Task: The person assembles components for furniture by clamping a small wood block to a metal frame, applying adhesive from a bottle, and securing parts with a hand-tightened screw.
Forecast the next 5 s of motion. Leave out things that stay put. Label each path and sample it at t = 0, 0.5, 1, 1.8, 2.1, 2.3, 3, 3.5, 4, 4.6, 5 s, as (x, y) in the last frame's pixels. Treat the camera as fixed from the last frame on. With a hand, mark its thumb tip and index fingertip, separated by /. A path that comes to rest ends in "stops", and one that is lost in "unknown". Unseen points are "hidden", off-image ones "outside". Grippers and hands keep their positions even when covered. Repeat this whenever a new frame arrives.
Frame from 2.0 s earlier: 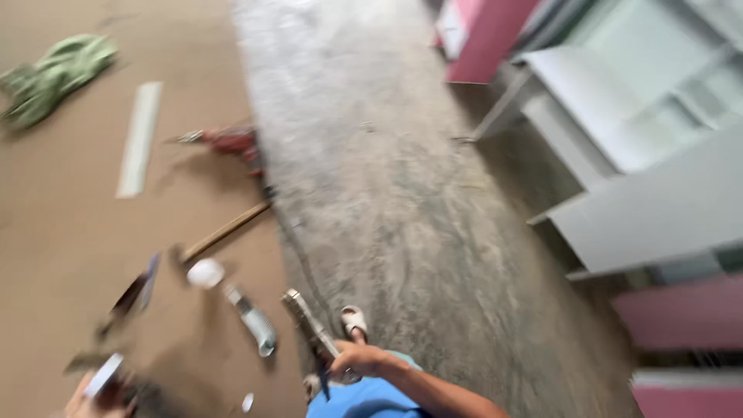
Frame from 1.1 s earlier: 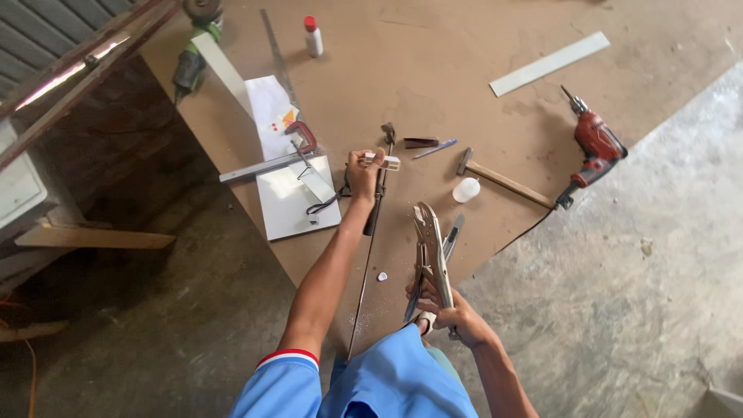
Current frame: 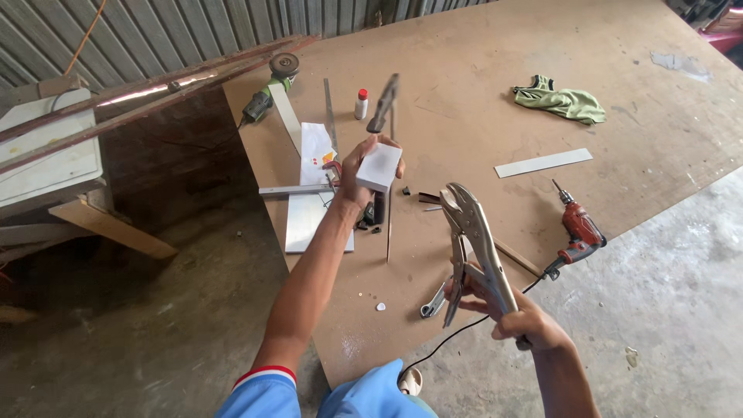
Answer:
silver locking pliers: (474, 247) (469, 245) (460, 234) (446, 218) (444, 217) (442, 216) (447, 202) (432, 205) (438, 210) (434, 206) (434, 190)
long steel F-clamp with black handle: (389, 195) (456, 187) (435, 176) (431, 169) (417, 194) (414, 183) (411, 173) (398, 179) (400, 176) (395, 170) (398, 161)
small white block: (378, 166) (406, 174) (399, 160) (403, 155) (404, 152) (409, 153) (415, 141) (402, 142) (410, 142) (411, 138) (410, 125)
left hand: (375, 137)/(396, 149) (418, 147)/(432, 168) (410, 140)/(427, 153) (412, 137)/(427, 150) (407, 129)/(428, 143) (347, 163)/(378, 176) (429, 222)/(410, 205) (482, 279)/(477, 294) (481, 296)/(485, 311) (477, 283)/(469, 300) (459, 255)/(475, 271)
right hand: (500, 336)/(453, 269) (510, 330)/(457, 257) (497, 314)/(448, 256) (476, 288)/(436, 250) (473, 291)/(430, 242) (474, 290)/(431, 241) (470, 273)/(438, 244) (445, 276)/(419, 237) (445, 279)/(422, 237) (439, 274)/(418, 234) (439, 253)/(419, 218)

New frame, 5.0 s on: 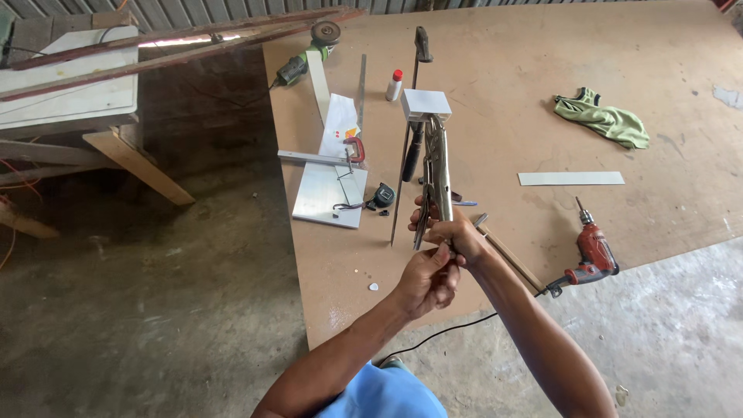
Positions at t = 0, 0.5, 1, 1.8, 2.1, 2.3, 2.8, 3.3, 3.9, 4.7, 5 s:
silver locking pliers: (438, 174) (438, 175) (445, 175) (458, 177) (464, 177) (471, 175) (476, 161) (479, 163) (475, 160) (452, 166) (458, 172)
long steel F-clamp with black handle: (407, 139) (416, 140) (418, 139) (430, 141) (438, 140) (442, 138) (445, 138) (440, 149) (432, 147) (404, 147) (405, 136)
small white block: (426, 104) (429, 104) (439, 105) (450, 108) (455, 108) (461, 108) (462, 103) (460, 109) (457, 104) (435, 103) (438, 107)
left hand: (448, 243)/(462, 262) (443, 246)/(465, 264) (451, 248)/(460, 265) (470, 247)/(472, 270) (494, 251)/(487, 273) (482, 244)/(504, 261) (503, 223)/(505, 244) (516, 218)/(512, 243) (514, 216)/(517, 237) (468, 222)/(487, 242) (425, 177)/(423, 183)
right hand: (430, 238)/(418, 201) (426, 237)/(417, 201) (430, 236)/(421, 201) (449, 240)/(434, 204) (456, 237)/(441, 203) (463, 233)/(446, 204) (471, 216)/(456, 195) (472, 215)/(463, 203) (473, 213)/(457, 194) (440, 218)/(431, 197) (446, 225)/(440, 210)

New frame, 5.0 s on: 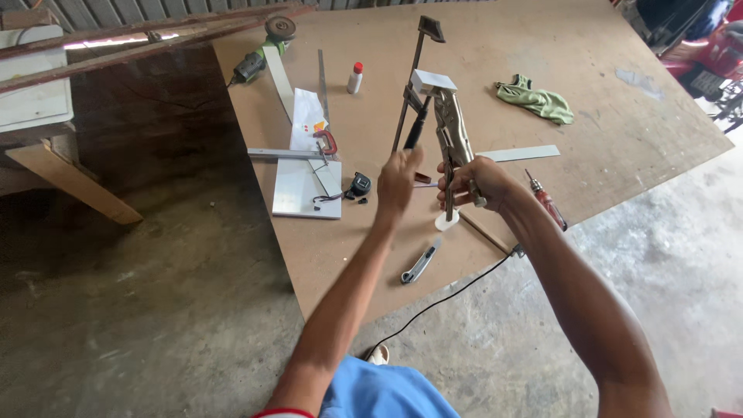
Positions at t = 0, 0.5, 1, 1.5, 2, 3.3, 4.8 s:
silver locking pliers: (454, 139) (455, 128) (455, 129) (454, 134) (455, 139) (469, 137) (425, 210)
long steel F-clamp with black handle: (404, 111) (407, 119) (416, 127) (410, 117) (416, 123) (437, 130) (343, 184)
small white block: (433, 82) (438, 84) (440, 83) (443, 78) (446, 85) (466, 88) (399, 171)
left hand: (425, 147)/(416, 157) (480, 139)/(469, 165) (490, 134)/(481, 160) (482, 192)/(463, 210) (461, 194)/(474, 208) (488, 155)/(478, 167) (341, 188)/(332, 200)
right hand: (449, 187)/(439, 176) (449, 182)/(442, 182) (456, 184)/(452, 183) (437, 168)/(437, 178) (438, 156)/(435, 178) (451, 182)/(451, 187) (433, 241)/(439, 233)

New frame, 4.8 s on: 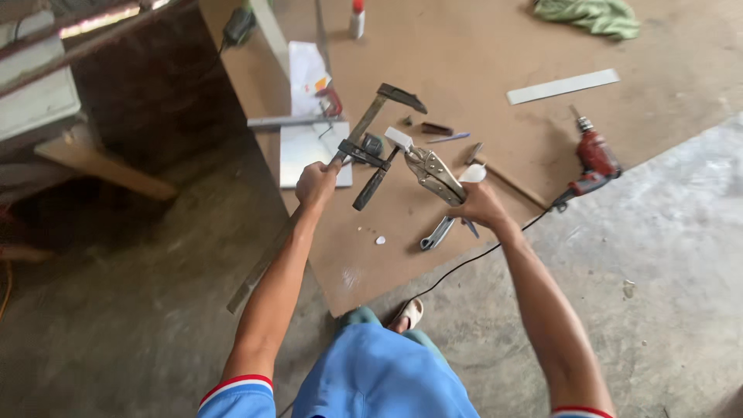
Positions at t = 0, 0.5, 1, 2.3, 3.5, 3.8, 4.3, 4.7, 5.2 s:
silver locking pliers: (437, 178) (401, 194) (400, 195) (397, 192) (397, 189) stops
long steel F-clamp with black handle: (344, 154) (327, 200) (335, 201) (323, 209) (329, 213) stops
small white block: (398, 138) (360, 181) (364, 181) (363, 187) (362, 174) stops
left hand: (340, 160)/(334, 174) (328, 217)/(325, 231) (334, 214)/(321, 206) (359, 194)/(360, 187) (369, 224)/(357, 225) (358, 220)/(370, 226) (362, 213)/(361, 221) (373, 219)/(358, 220) (360, 219)/(368, 222)
right hand: (446, 214)/(453, 203) (418, 209)/(417, 191) (415, 211)/(416, 190) (414, 207)/(408, 183) stops

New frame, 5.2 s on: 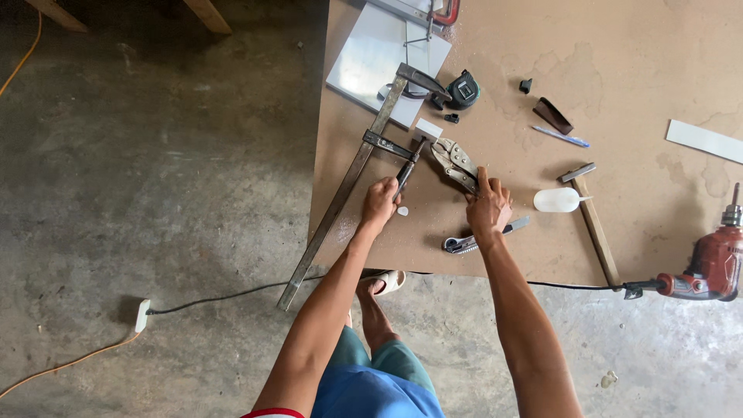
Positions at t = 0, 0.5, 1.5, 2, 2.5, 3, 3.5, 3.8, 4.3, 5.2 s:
left hand: (394, 183)/(400, 191) (401, 185)/(399, 189) (397, 185)/(398, 194) (405, 186)/(396, 190) (388, 177)/(397, 188) (411, 183)/(388, 178) (383, 179)/(395, 195) (380, 179)/(398, 194) (400, 184)/(395, 189) (385, 189)/(387, 196)

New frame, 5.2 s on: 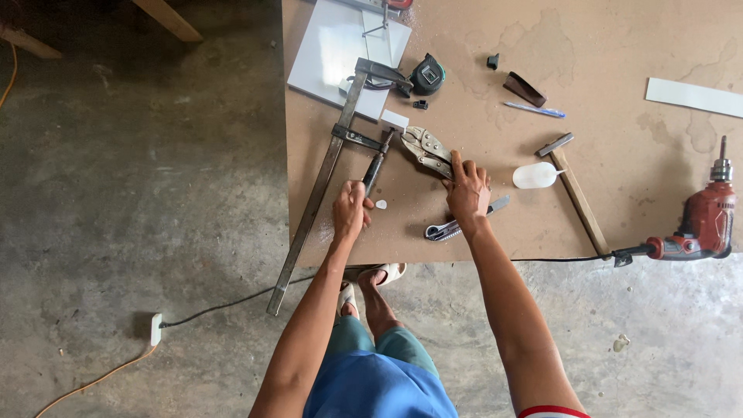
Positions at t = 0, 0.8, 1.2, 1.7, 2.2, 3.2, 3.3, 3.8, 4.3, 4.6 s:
white plastic glue bottle with nozzle: (535, 175) (538, 178) (455, 184) (402, 173) stops
left hand: (360, 183)/(365, 189) (304, 165)/(295, 172) (299, 161)/(296, 172) stops
right hand: (444, 182)/(454, 152) (518, 169)/(564, 171) (432, 193)/(471, 175) (387, 173)/(412, 170) (387, 166)/(407, 168) (395, 159)/(402, 169) stops

